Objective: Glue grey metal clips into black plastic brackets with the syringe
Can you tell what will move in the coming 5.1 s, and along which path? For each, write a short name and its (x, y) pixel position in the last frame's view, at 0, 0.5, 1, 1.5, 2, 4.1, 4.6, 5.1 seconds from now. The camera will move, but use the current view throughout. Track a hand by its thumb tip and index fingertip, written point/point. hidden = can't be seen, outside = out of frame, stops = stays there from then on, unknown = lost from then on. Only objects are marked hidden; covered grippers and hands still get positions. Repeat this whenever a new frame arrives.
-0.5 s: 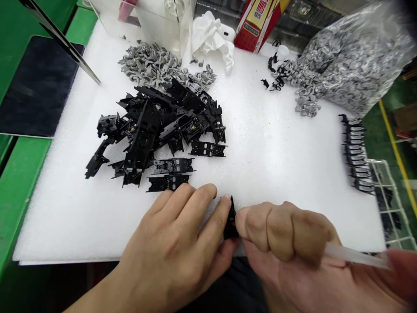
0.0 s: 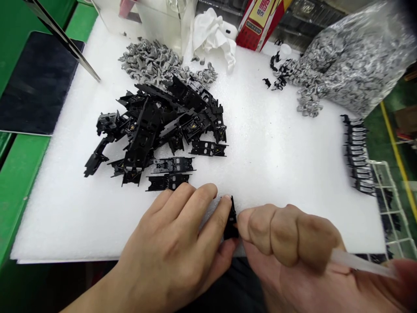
clear glue syringe with orange tip: (313, 250) (316, 256) (310, 260) (315, 258) (315, 259) hidden hidden (294, 59)
left hand: (227, 231)/(230, 201) (226, 235)/(230, 204) (226, 232)/(230, 202) (233, 238)/(229, 202) (234, 237)/(231, 200) unknown
right hand: outside/(322, 274) outside/(324, 284) unknown

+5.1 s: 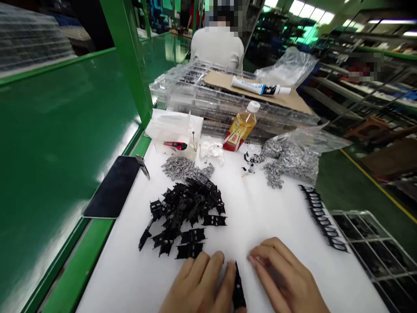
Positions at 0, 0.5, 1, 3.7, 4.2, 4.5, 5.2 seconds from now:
small grey metal clip: (248, 258) (248, 282) (242, 284) (240, 284) (240, 287) hidden hidden
small grey metal clip: hidden hidden hidden (259, 244) (257, 245) (242, 291) hidden
right hand: (256, 262)/(252, 265) (259, 280)/(253, 289) (256, 291)/(249, 305) (264, 241)/(261, 244) (266, 248)/(261, 251) (257, 299)/(245, 301) (258, 292)/(241, 303)

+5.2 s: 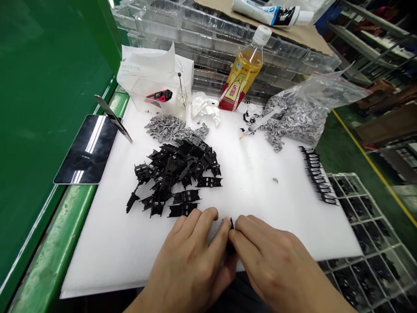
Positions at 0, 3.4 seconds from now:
black plastic bracket: (231, 237) (332, 206)
black plastic bracket: (209, 182) (228, 222)
left hand: (230, 250)/(231, 220) (209, 240)/(227, 234)
right hand: (250, 242)/(233, 252) (244, 214)/(227, 213)

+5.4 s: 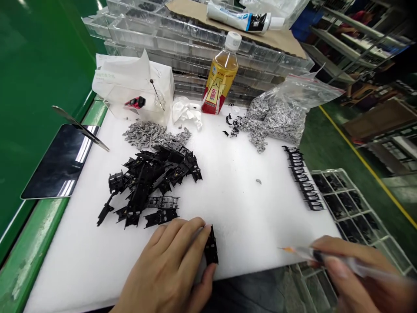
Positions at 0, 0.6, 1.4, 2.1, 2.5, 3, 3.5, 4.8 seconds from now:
clear glue syringe with orange tip: hidden (314, 226) (258, 240) hidden hidden (263, 249) (264, 255) (270, 264)

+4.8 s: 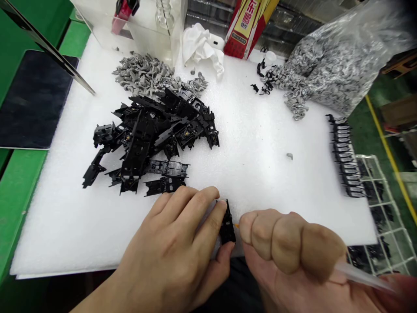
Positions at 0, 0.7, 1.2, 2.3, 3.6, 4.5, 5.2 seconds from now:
clear glue syringe with orange tip: (316, 259) (314, 266) (302, 238) (301, 242) (298, 276) (309, 255) (310, 261)

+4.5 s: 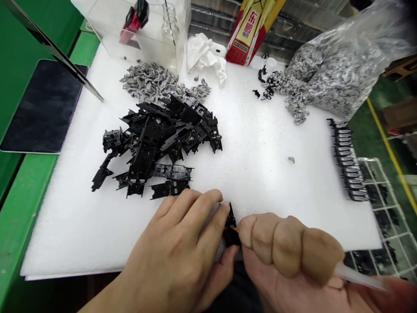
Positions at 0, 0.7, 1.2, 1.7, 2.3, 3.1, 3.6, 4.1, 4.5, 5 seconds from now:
clear glue syringe with orange tip: (314, 259) (315, 265) (283, 96) (278, 100) stops
small grey metal clip: (291, 160) (291, 160) (295, 154) (299, 149) (278, 154) (232, 238) (228, 235) (224, 232) (224, 233) hidden
left hand: (229, 240)/(233, 211) (228, 240)/(232, 211) (224, 238)/(230, 209) (218, 232)/(225, 206) (220, 232)/(227, 206) (221, 237)/(230, 208) (222, 242)/(230, 212) (220, 240)/(228, 210) (220, 234)/(225, 208) unknown
right hand: outside/(320, 290) outside/(316, 300) outside/(291, 80) (301, 158)/(288, 157) (280, 156)/(273, 161) (251, 234)/(241, 237) (237, 232)/(232, 248) (255, 211)/(251, 218) (304, 126)/(300, 130) (292, 119)/(297, 125)

